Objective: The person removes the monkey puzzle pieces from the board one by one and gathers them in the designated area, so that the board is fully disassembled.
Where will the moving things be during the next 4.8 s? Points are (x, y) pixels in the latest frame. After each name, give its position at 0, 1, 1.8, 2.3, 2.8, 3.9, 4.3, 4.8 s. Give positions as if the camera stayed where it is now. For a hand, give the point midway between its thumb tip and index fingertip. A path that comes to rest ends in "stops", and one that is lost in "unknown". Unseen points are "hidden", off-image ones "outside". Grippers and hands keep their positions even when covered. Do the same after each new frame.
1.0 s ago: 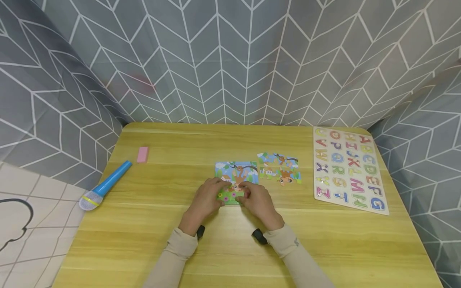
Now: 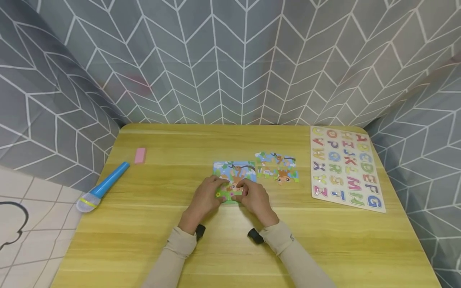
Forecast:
green flower puzzle piece: (223, 195) (222, 192) (222, 193) (222, 195) (246, 186) (262, 186) stops
right hand: (233, 194) (224, 194) (224, 194) (227, 194) (249, 181) (266, 183) stops

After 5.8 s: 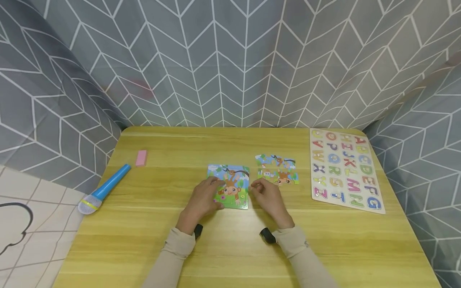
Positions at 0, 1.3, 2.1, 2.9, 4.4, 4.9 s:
green and brown puzzle edge piece: (228, 201) (228, 201) (228, 201) (231, 199) (236, 196) (250, 198)
green puzzle corner piece: (242, 201) (243, 197) (244, 198) (244, 197) (248, 195) (260, 196)
left hand: (222, 196) (225, 199) (227, 200) (225, 198) (233, 199) (241, 205)
right hand: (249, 189) (237, 199) (238, 199) (237, 199) (235, 196) (248, 193)

